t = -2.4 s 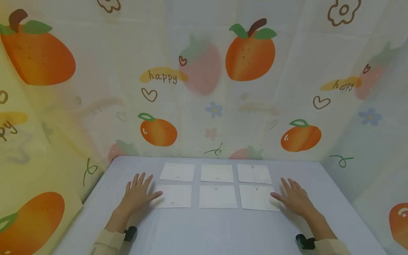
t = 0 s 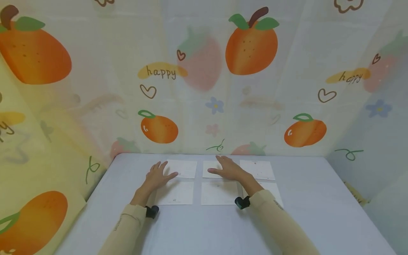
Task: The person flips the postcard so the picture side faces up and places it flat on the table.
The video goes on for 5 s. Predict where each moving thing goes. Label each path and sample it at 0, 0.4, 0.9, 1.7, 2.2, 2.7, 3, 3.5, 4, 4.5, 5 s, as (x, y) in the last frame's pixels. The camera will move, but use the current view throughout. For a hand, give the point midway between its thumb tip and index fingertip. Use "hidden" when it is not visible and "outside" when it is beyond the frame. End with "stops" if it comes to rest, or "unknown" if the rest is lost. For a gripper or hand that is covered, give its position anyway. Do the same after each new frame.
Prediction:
peach postcard with red lettering and white back: (180, 169) (180, 169) (180, 169) (180, 169) (180, 169) (181, 169) (181, 168) (181, 168) (181, 165) (181, 163) (180, 161)
left hand: (168, 167) (169, 164) (167, 161) (165, 163) (163, 167) (161, 168) (161, 166) (161, 165) (160, 163) (160, 161) (159, 159)
right hand: (209, 163) (200, 162) (190, 162) (189, 166) (191, 167) (194, 167) (195, 166) (194, 165) (193, 163) (193, 160) (193, 158)

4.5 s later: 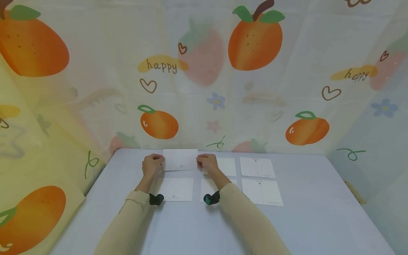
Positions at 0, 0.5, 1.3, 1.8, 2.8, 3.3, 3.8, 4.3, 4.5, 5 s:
left hand: (159, 157) (158, 155) (158, 154) (157, 155) (158, 158) (159, 161) (158, 162) (158, 163) stops
right hand: (193, 157) (194, 155) (195, 153) (195, 155) (195, 158) (194, 161) (193, 164) (192, 167) stops

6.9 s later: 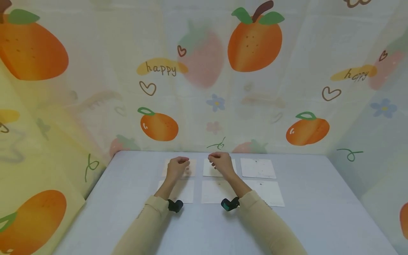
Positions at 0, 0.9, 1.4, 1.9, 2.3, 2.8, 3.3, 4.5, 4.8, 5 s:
left hand: (186, 160) (201, 165) (201, 167) (201, 167) (200, 168) (200, 167) (200, 167) (200, 164) stops
right hand: (205, 157) (225, 162) (230, 165) (230, 166) (234, 167) (234, 166) (234, 167) (233, 161) stops

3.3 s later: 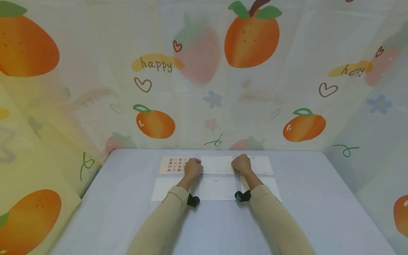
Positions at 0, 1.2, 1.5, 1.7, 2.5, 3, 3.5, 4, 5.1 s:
white postcard with dark lettering: (217, 165) (217, 161) (218, 160) stops
left hand: (197, 165) (197, 161) (198, 160) stops
right hand: (231, 164) (230, 159) (231, 157) (231, 156) (234, 153) (235, 152) (234, 153) (234, 154) (232, 158)

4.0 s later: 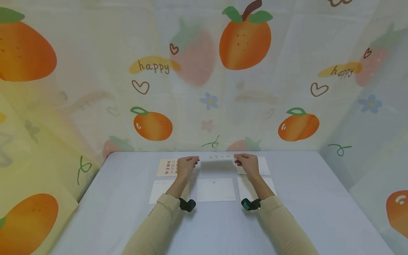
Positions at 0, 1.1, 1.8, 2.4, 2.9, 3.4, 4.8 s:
white postcard with dark lettering: (216, 157) (216, 159) (215, 160) (215, 160) (215, 161) (215, 163) (214, 166)
left hand: (195, 157) (195, 159) (195, 160) (194, 161) (195, 162) (195, 164) (195, 168)
right hand: (231, 155) (230, 159) (229, 160) (229, 161) (228, 162) (228, 163) (226, 168)

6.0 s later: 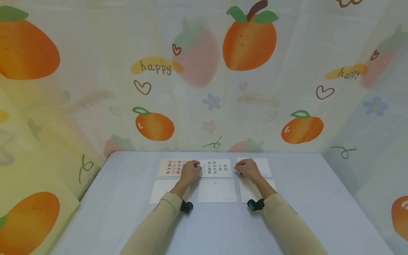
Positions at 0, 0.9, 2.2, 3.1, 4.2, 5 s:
left hand: (197, 165) (218, 164) (236, 169) (235, 170) (234, 163) (234, 162)
right hand: (231, 166) (249, 163) (263, 166) (265, 166) (266, 161) (268, 159)

